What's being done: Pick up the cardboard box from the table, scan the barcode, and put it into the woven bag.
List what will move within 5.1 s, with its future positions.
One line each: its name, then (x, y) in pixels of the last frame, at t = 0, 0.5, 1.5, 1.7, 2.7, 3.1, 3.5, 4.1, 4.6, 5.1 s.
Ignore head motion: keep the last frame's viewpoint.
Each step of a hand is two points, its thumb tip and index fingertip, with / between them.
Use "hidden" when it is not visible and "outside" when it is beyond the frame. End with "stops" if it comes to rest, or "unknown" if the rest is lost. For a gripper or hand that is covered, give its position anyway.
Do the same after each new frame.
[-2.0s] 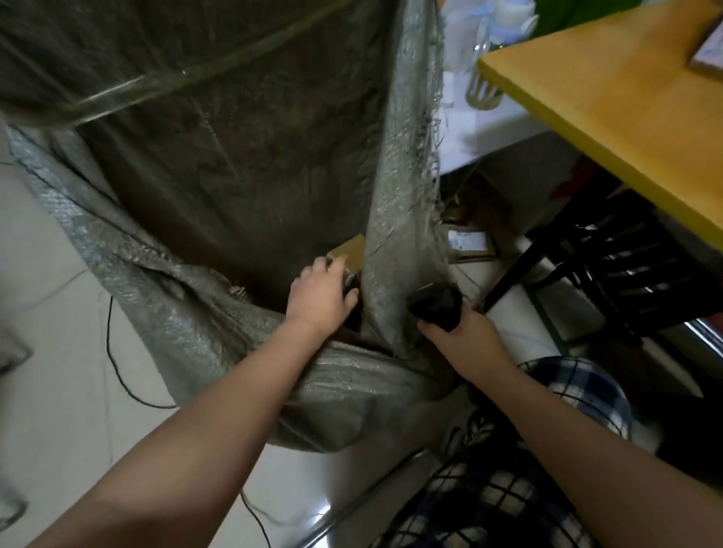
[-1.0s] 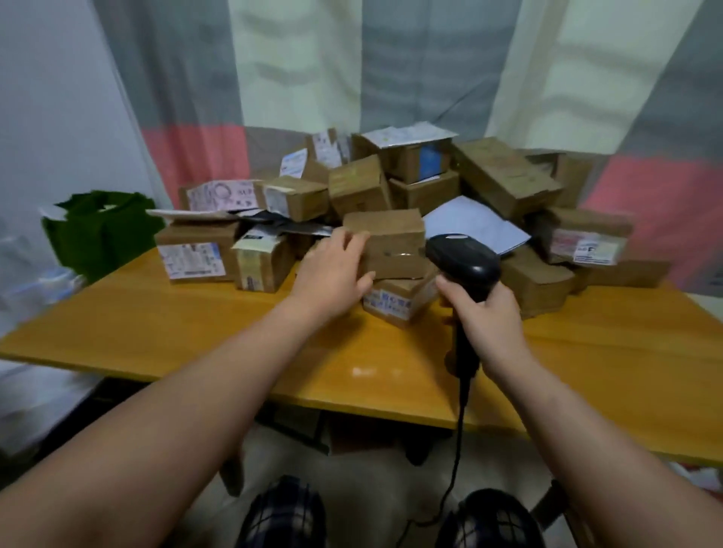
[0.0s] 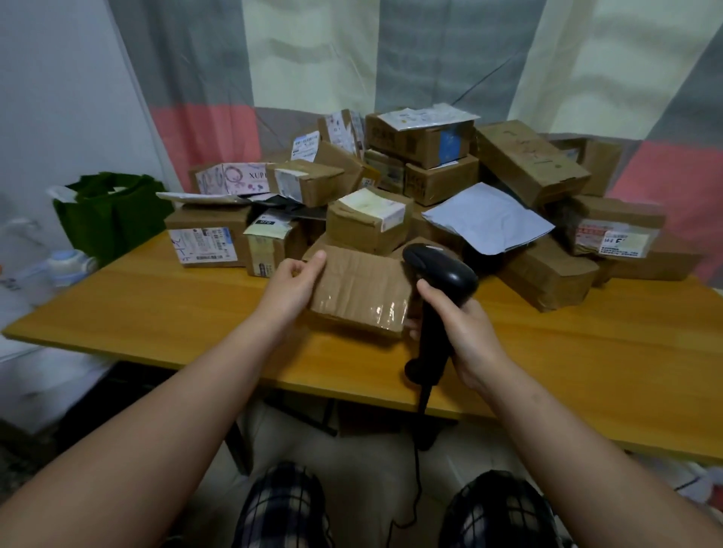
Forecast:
black handheld barcode scanner: (438, 299) (431, 315) (418, 331) (417, 300) (395, 324) (377, 373) (382, 370) (342, 336) (35, 499) outside
flat cardboard box with 15H label: (360, 290) (348, 310) (338, 326) (342, 311) (329, 301) (329, 302) (328, 297) (283, 307) outside outside
left hand: (320, 244)/(318, 266) (319, 278)/(312, 265) (310, 313)/(295, 285) (327, 338)/(324, 274) (307, 298)/(306, 259) (304, 287)/(304, 256) (298, 271)/(306, 251) (245, 317)/(239, 283) outside outside
right hand: (416, 286)/(412, 289) (408, 304)/(402, 300) (387, 316)/(391, 302) (386, 284)/(393, 271) (359, 328)/(368, 319) (352, 390)/(359, 392) (357, 387)/(362, 395) (315, 334)/(327, 313) outside outside

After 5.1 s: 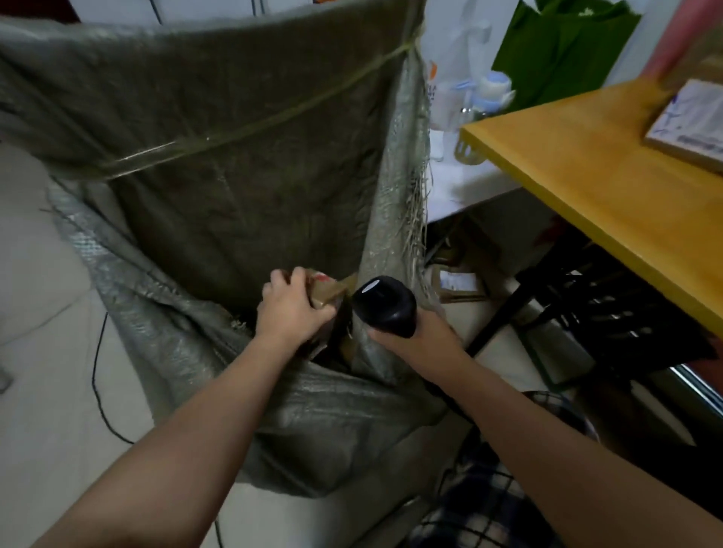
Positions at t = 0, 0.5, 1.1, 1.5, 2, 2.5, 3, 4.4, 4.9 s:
black handheld barcode scanner: (386, 307) (481, 318) outside hidden outside hidden hidden outside hidden
left hand: (332, 306)/(302, 276) (400, 294)/(389, 269) outside outside outside outside outside outside outside
right hand: (370, 329)/(380, 319) (459, 337)/(472, 335) outside unknown

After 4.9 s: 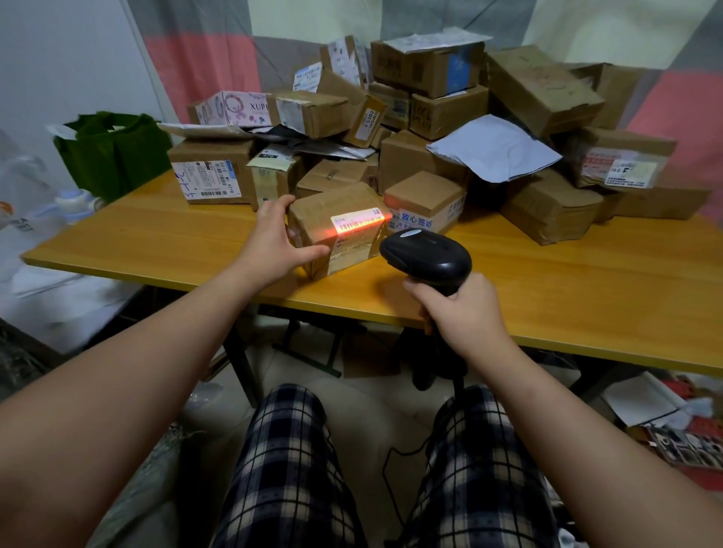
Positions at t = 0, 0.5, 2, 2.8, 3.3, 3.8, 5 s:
black handheld barcode scanner: (430, 271) (453, 289) (49, 462) (362, 250) (506, 235) (457, 231) (454, 242)
cardboard box with pale green label: (339, 228) (350, 236) outside hidden hidden hidden hidden
cardboard box with blue-printed tape and red handwriting: (425, 203) (425, 203) (425, 203) (425, 203) (430, 191) (391, 217) (381, 223)
left hand: (326, 248)/(295, 190) (342, 257)/(305, 193) outside (279, 255)/(275, 241) (441, 218)/(405, 182) (352, 192)/(355, 218) (335, 208)/(335, 207)
right hand: (405, 278)/(418, 295) (422, 299)/(430, 305) (27, 492)/(48, 482) (331, 257)/(349, 269) (480, 228)/(486, 243) (429, 225)/(434, 209) (430, 223)/(428, 220)

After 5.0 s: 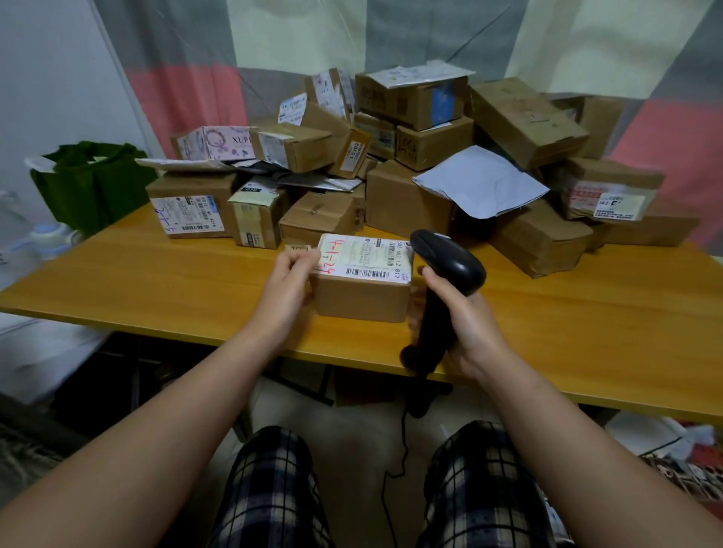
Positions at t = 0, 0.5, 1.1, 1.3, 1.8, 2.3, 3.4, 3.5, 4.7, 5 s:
black handheld barcode scanner: (443, 288) (444, 274) (409, 234) (414, 237) (455, 287) (443, 278) (451, 294) (448, 296) outside outside
cardboard box with blue-printed tape and red handwriting: (363, 277) (367, 258) (364, 251) (364, 249) (382, 252) (369, 249) (327, 256) (326, 257) outside outside
left hand: (317, 252)/(318, 250) (342, 268)/(311, 236) (360, 272)/(355, 207) (361, 268)/(361, 214) (393, 272)/(372, 206) (371, 253)/(334, 202) (345, 262)/(294, 212) (344, 261)/(293, 210) outside outside
right hand: (417, 269)/(415, 263) (423, 261)/(421, 246) (383, 216)/(385, 211) (390, 220)/(392, 215) (424, 288)/(431, 294) (414, 286)/(421, 293) (417, 300)/(419, 306) (414, 301)/(417, 302) outside outside

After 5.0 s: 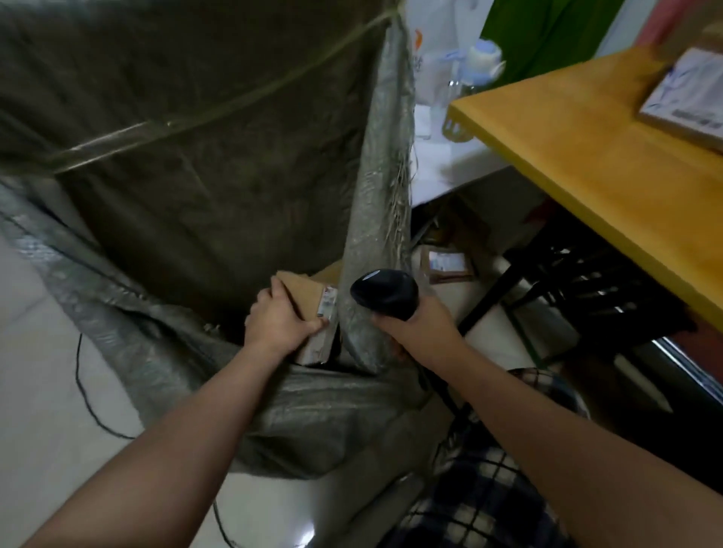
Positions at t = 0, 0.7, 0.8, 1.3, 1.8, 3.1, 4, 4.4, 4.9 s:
black handheld barcode scanner: (386, 295) (441, 303) (507, 292) outside outside outside outside outside outside
left hand: (328, 317)/(270, 272) (367, 313)/(339, 274) (421, 293)/(400, 254) outside outside outside outside outside outside
right hand: (373, 314)/(387, 319) (419, 318)/(433, 329) (479, 305)/(492, 313) outside outside outside outside outside outside

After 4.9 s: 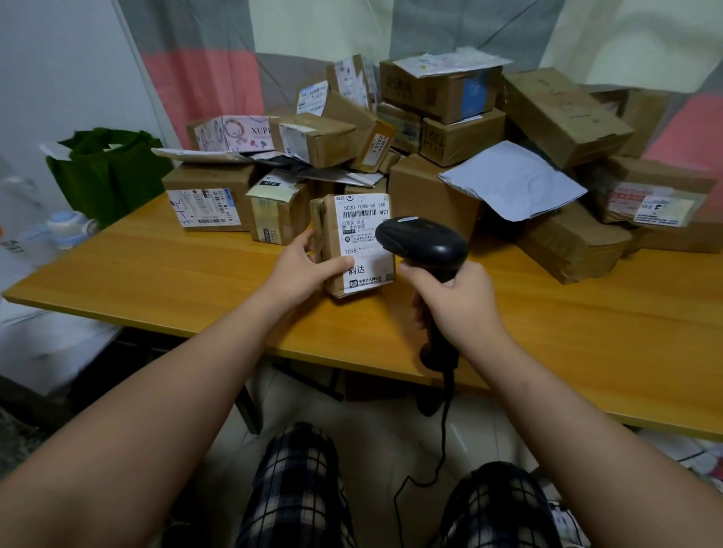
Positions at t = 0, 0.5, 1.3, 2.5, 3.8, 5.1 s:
black handheld barcode scanner: (430, 269) (433, 268) (70, 449) (119, 383) (371, 261) (404, 271)
taped cardboard box with white shipping label: (354, 244) (352, 245) outside outside hidden hidden
small cardboard box with yellowish tape and 070 label: (279, 207) (279, 207) (279, 207) (279, 207) (279, 207) (344, 277)
left hand: (351, 261)/(318, 226) (353, 262)/(315, 224) outside (3, 515)/outside (287, 257)/(271, 231) (322, 263)/(293, 233)
right hand: (401, 263)/(410, 292) (402, 264)/(411, 287) (32, 504)/(65, 465) (87, 440)/(102, 402) (336, 257)/(345, 261) (375, 256)/(373, 250)

